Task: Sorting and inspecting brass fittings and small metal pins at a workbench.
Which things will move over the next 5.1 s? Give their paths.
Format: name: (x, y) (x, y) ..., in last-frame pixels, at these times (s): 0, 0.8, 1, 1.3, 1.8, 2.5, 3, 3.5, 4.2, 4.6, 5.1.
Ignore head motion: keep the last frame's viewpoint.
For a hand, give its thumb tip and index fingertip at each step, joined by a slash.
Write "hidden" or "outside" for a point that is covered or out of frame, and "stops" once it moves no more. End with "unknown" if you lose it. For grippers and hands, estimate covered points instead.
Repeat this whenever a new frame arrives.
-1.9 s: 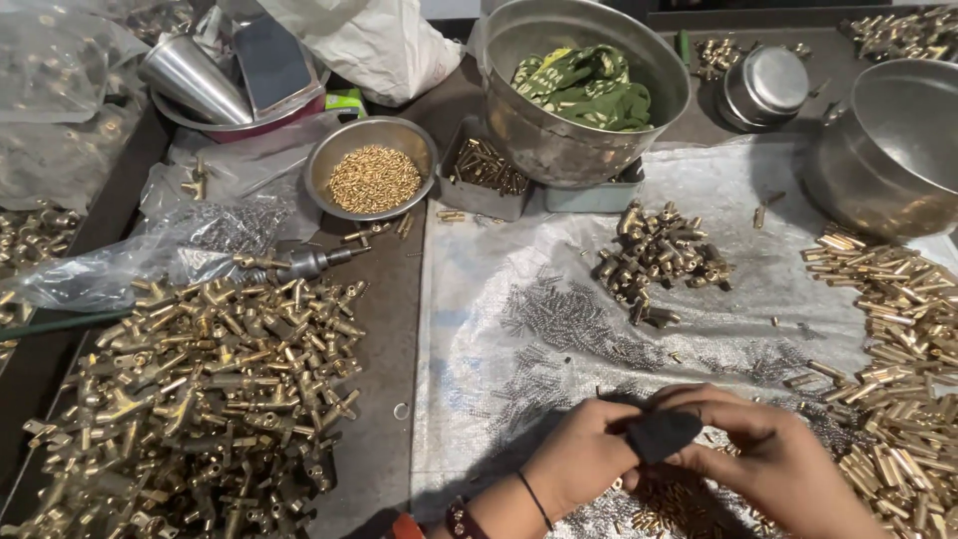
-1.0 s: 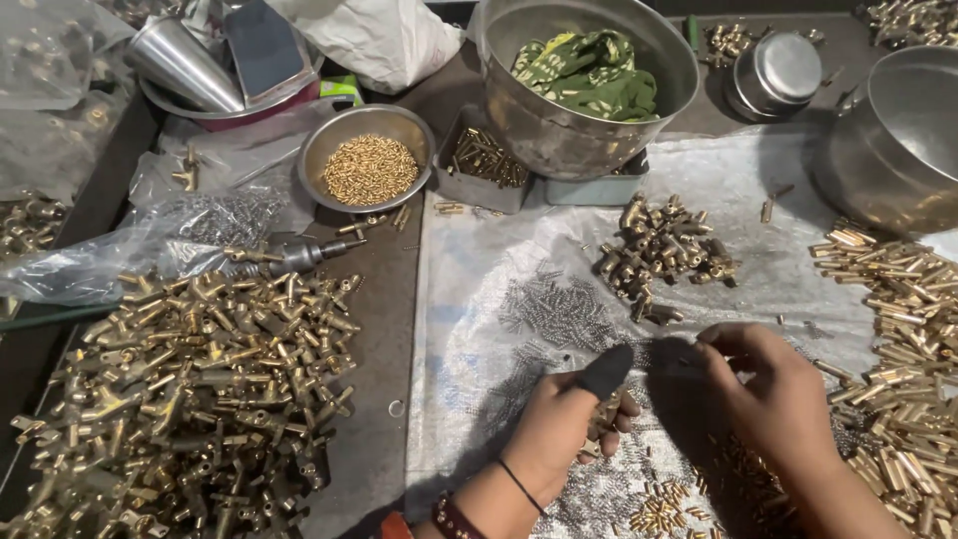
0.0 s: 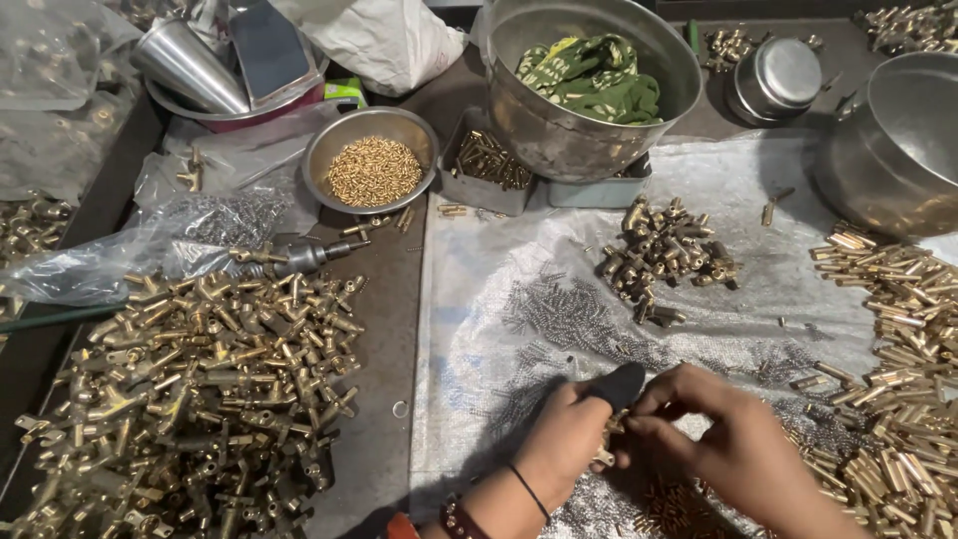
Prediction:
handful of brass fittings: (609, 437) (584, 412) (597, 390) (626, 408) (625, 422) (641, 412) (644, 437) (649, 447) (628, 477) (617, 433) (621, 449)
left hand: (624, 384)/(636, 411) (594, 360)/(610, 344) (625, 384)/(635, 368) (658, 422)/(648, 397) (663, 433)/(660, 405) (666, 434)/(676, 422) (679, 460)/(670, 437) (686, 469)/(673, 456) (665, 426)/(678, 445) (631, 370)/(652, 415) (641, 385)/(657, 424)
right hand: (652, 418)/(656, 402) (727, 357)/(727, 338) (708, 367)/(709, 345) (720, 359)/(721, 338) (685, 413)/(677, 397) (842, 368)/(851, 358) (693, 421)/(679, 409) (686, 435)/(686, 420) (713, 424)/(703, 407) (743, 469)/(718, 427) (681, 450)/(677, 415)

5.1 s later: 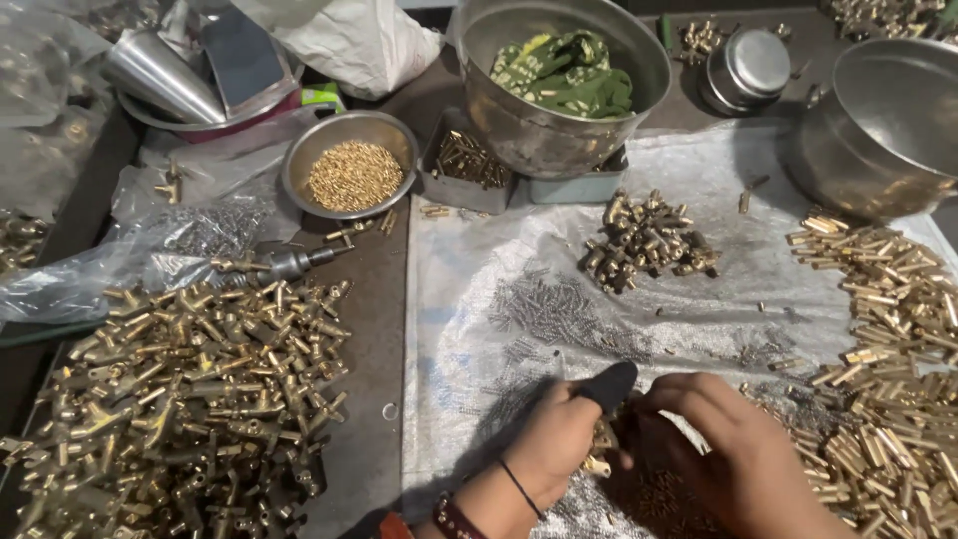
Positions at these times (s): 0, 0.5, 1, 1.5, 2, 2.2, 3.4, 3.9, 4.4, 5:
handful of brass fittings: (605, 439) (604, 443) (601, 438) (614, 437) (430, 371) hidden hidden hidden hidden hidden
small heap of brass fittings: (645, 241) (645, 241) (645, 241) (645, 241) (645, 241) (645, 241) (621, 262) (674, 324) (798, 468) (798, 468)
left hand: (621, 375)/(639, 412) (616, 373)/(636, 409) (608, 371)/(631, 401) (608, 369)/(646, 424) (418, 322)/(456, 320) (195, 328)/(162, 303) (598, 441)/(609, 414) (641, 488)/(653, 449) (649, 447)/(679, 470) outside
right hand: (662, 436)/(656, 402) (644, 428)/(646, 405) (637, 425)/(640, 400) (681, 434)/(681, 417) (686, 407)/(681, 401) (671, 410)/(669, 401) (625, 268)/(621, 245) (727, 318)/(721, 300) (720, 440)/(709, 398) (705, 440)/(688, 412)

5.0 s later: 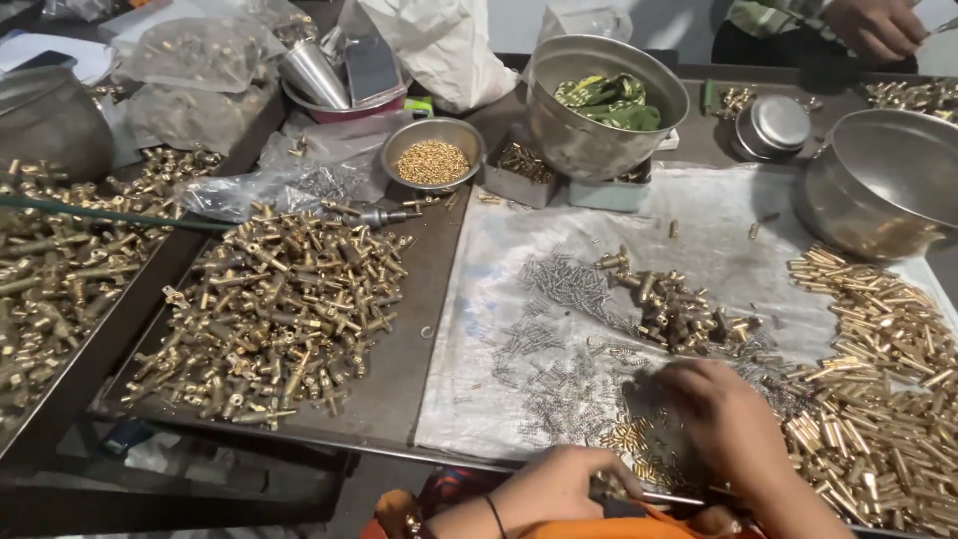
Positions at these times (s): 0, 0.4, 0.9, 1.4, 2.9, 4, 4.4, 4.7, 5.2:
handful of brass fittings: (611, 482) (578, 424) (582, 434) (566, 418) (584, 428) (543, 405) (539, 407) (544, 421) (544, 426)
left hand: (619, 516)/(630, 491) (605, 447)/(599, 440) (588, 453)/(597, 430) (592, 435)/(603, 422) (596, 452)/(598, 438) (542, 373)/(557, 407) (532, 374)/(550, 405) (540, 386)/(557, 405) (555, 392)/(562, 423)
right hand: (673, 401)/(662, 377) (651, 390)/(648, 367) (608, 437)/(606, 427) (783, 372)/(783, 348) (610, 419)/(599, 408) (573, 375)/(579, 360) (550, 413)/(553, 396) (559, 417)/(559, 402) (663, 327)/(673, 305)

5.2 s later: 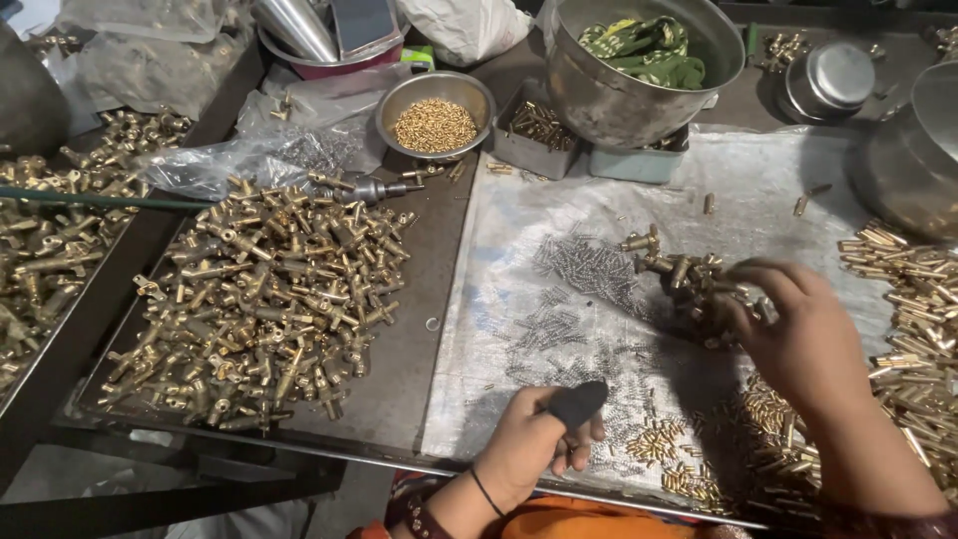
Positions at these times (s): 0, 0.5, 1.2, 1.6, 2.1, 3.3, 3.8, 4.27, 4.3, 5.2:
handful of brass fittings: (570, 434) hidden hidden (597, 419) (600, 422) (598, 422) (614, 441) (586, 474) (585, 473) (548, 414)
left hand: (583, 396)/(590, 430) (587, 432)/(615, 427) (608, 426)/(617, 417) (613, 445)/(615, 426) (614, 446)/(615, 428) (607, 450)/(630, 430) (623, 465)/(631, 456) (619, 433)/(617, 466) (612, 432)/(615, 458) (547, 361)/(566, 397)
right hand: (707, 322)/(718, 297) (742, 340)/(761, 314) (657, 425)/(653, 383) (679, 446)/(664, 410) (635, 442)/(622, 418) (808, 353)/(805, 336) (640, 416)/(629, 407) (624, 454)/(623, 435) (624, 451)/(620, 431) (613, 374)/(609, 361)

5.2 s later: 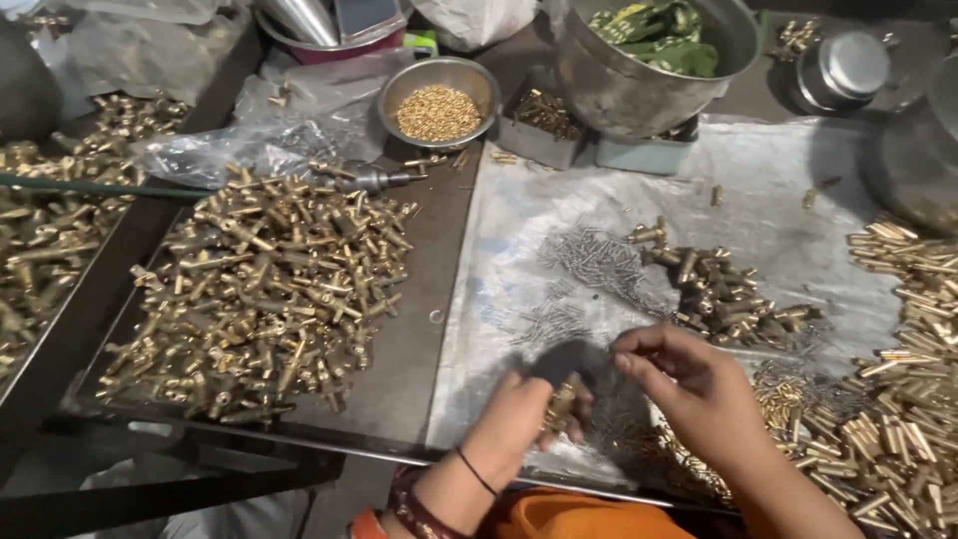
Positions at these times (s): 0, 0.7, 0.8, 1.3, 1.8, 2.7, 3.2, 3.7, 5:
handful of brass fittings: (560, 409) (589, 428) (590, 428) (592, 433) (588, 428) (614, 419) (602, 391) (616, 439) (618, 427)
left hand: (559, 355)/(578, 391) (585, 381)/(609, 407) (583, 389)/(608, 407) (590, 398)/(611, 404) (596, 366)/(620, 422) (628, 449)/(637, 434) (613, 410)/(624, 397) (636, 456)/(637, 421) (646, 445)/(655, 420)
right hand: (626, 368)/(623, 355) (624, 420)/(615, 411) (622, 422)/(617, 410) (622, 429)/(622, 410) (694, 382)/(693, 372) (705, 375)/(701, 349) (667, 421)/(657, 397) (663, 444)/(662, 423) (849, 359)/(855, 340)

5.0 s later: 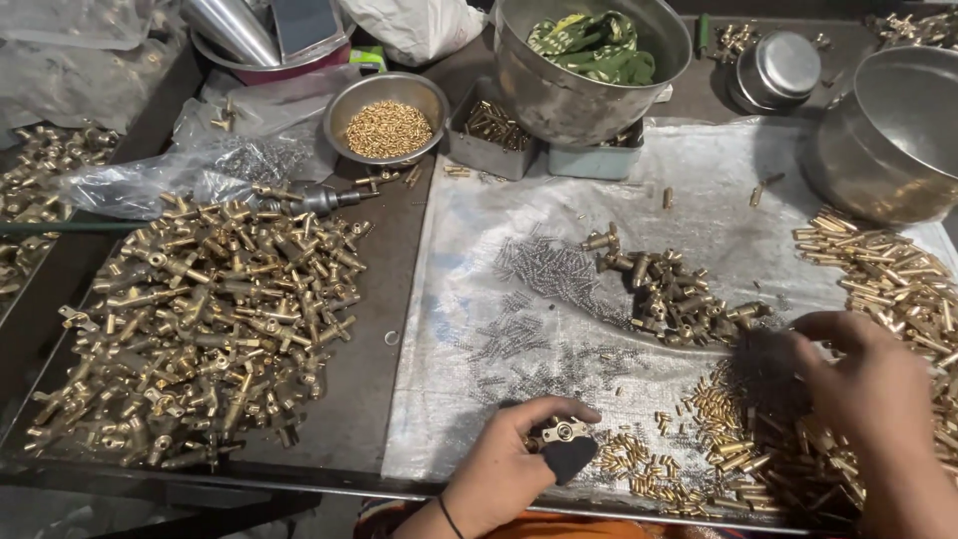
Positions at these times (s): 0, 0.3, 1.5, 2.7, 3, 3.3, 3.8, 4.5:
handful of brass fittings: (563, 433) (563, 424) (556, 442) (529, 436) (529, 433) (530, 452) hidden hidden
left hand: (590, 449)/(599, 423) (582, 441)/(590, 427) (576, 462)/(587, 451) (535, 375)/(558, 422) (529, 378)/(547, 412) (540, 394)/(557, 421) (290, 308)/(258, 272) (592, 430)/(590, 426)
right hand: (784, 348)/(790, 330) (611, 424)/(598, 405) (588, 440)/(585, 420) (670, 421)/(668, 395) (561, 429)/(560, 413) (557, 436)/(561, 421) (628, 430)/(627, 420) (688, 298)/(697, 270)

